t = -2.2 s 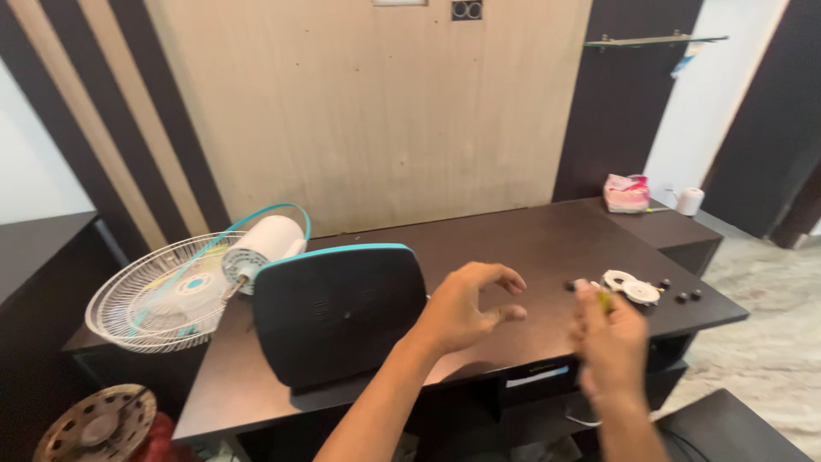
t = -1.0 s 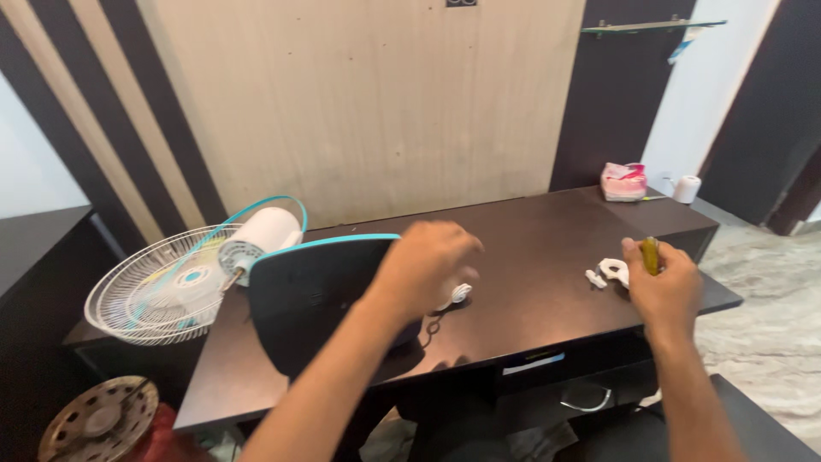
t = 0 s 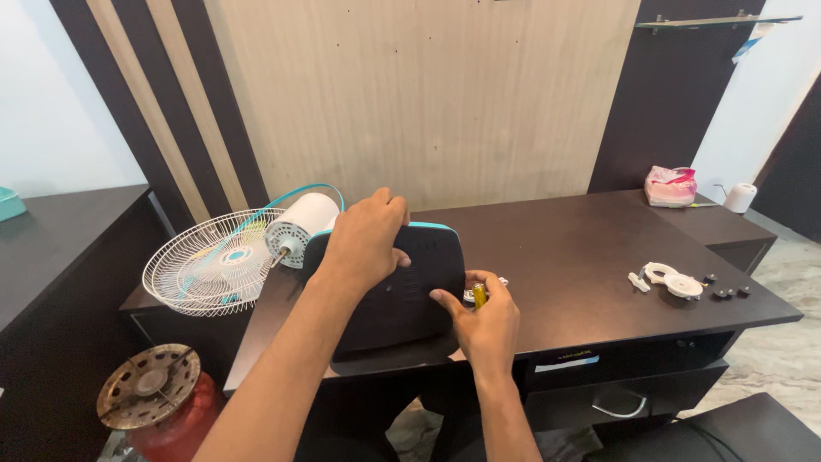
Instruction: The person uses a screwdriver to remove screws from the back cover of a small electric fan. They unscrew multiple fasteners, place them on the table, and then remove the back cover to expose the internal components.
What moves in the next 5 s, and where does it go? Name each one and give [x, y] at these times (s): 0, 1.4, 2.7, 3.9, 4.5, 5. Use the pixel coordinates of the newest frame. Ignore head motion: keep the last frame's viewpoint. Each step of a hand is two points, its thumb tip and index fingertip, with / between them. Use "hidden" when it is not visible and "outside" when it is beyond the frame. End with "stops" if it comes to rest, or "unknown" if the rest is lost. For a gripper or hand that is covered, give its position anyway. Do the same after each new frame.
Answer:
yellow-handled screwdriver: [480, 295] [482, 296] [637, 328] [684, 224] [661, 234] [637, 244]
black vented fan base cover: [389, 290] [394, 294] [563, 257] [629, 219] [622, 223] [625, 224]
teal fan base with motor: [418, 227] [417, 229] [373, 287] stops
left hand: [406, 265]/[400, 223] [410, 276]/[404, 226] [492, 266]/[528, 248] [581, 322]/[564, 301] [577, 321]/[562, 305] [574, 323]/[565, 305]
right hand: [431, 291]/[464, 277] [441, 297]/[473, 287] [664, 278]/[619, 265] [657, 226]/[673, 232] [668, 221]/[678, 228] [660, 210]/[646, 220]

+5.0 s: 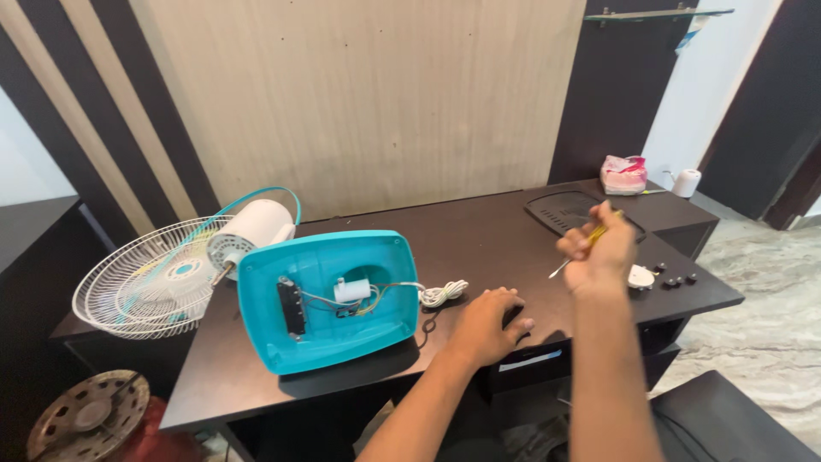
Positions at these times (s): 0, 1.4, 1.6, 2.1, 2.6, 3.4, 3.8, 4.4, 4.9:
yellow-handled screwdriver: [589, 240] [407, 297] [405, 296] [404, 292] [401, 290] [385, 299] stops
teal fan base with motor: [328, 300] [357, 290] [366, 296] [354, 305] [379, 290] [372, 296] stops
left hand: [531, 322]/[523, 304] [316, 320]/[292, 292] [320, 315]/[302, 295] [317, 310]/[296, 286] [351, 290]/[335, 271] [343, 310]/[324, 286] stops
right hand: [608, 205]/[596, 216] [413, 270]/[404, 280] [410, 274]/[401, 278] [387, 285]/[392, 280] [398, 284]/[400, 276] [375, 295]/[377, 285] stops

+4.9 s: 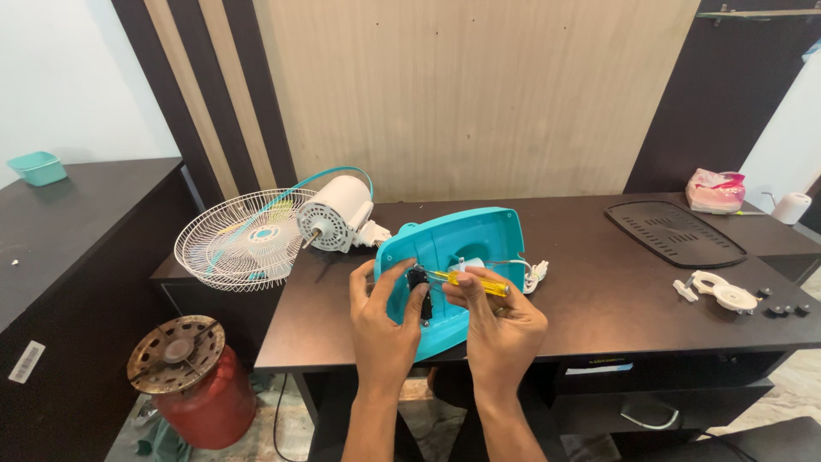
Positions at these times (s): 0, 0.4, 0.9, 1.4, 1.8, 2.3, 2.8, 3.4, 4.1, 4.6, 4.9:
yellow-handled screwdriver: [471, 282] [470, 282] [467, 289] [466, 286] [463, 285] [462, 280] [457, 282] [451, 280] [447, 280] stops
right hand: [465, 274]/[465, 267] [466, 272]/[465, 267] [446, 278]/[453, 267] stops

